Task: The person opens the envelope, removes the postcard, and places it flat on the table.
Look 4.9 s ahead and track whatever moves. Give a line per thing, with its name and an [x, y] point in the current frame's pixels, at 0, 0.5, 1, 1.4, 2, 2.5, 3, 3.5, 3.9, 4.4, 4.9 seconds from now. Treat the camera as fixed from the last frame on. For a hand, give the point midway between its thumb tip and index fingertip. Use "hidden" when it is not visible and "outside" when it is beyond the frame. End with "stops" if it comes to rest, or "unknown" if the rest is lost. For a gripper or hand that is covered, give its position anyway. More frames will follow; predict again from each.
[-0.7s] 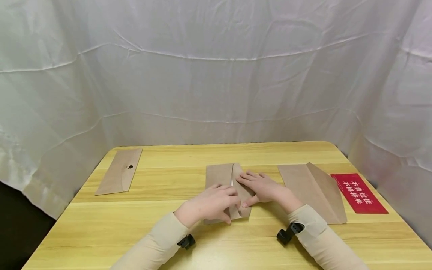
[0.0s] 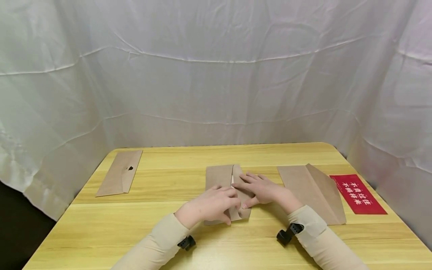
white postcard with dark text: [233, 181] [234, 184] [235, 188] [236, 189] [239, 190] [242, 192] [243, 193] [243, 193] [242, 193] [248, 193] [257, 192]
right hand: [239, 195] [241, 194] [239, 194] [240, 195] [243, 193] [243, 189] [245, 185] [247, 180] [246, 179] [251, 179] [258, 179]

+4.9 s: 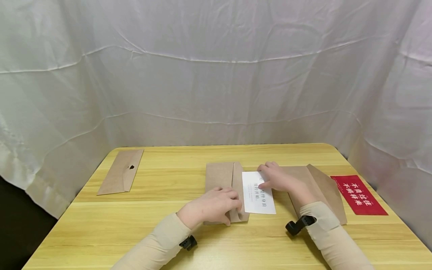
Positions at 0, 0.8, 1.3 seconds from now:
white postcard with dark text: [258, 192] [266, 193] [270, 193]
right hand: [259, 179] [266, 180] [268, 181]

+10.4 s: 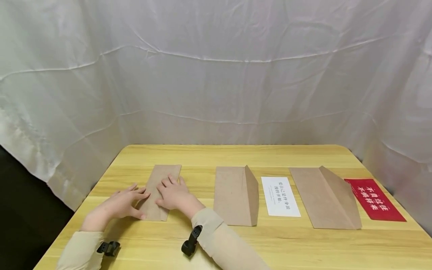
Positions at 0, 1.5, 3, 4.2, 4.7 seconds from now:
left hand: [151, 206] [150, 206] [161, 200] [170, 214] [169, 211]
right hand: [157, 193] [169, 186] unknown

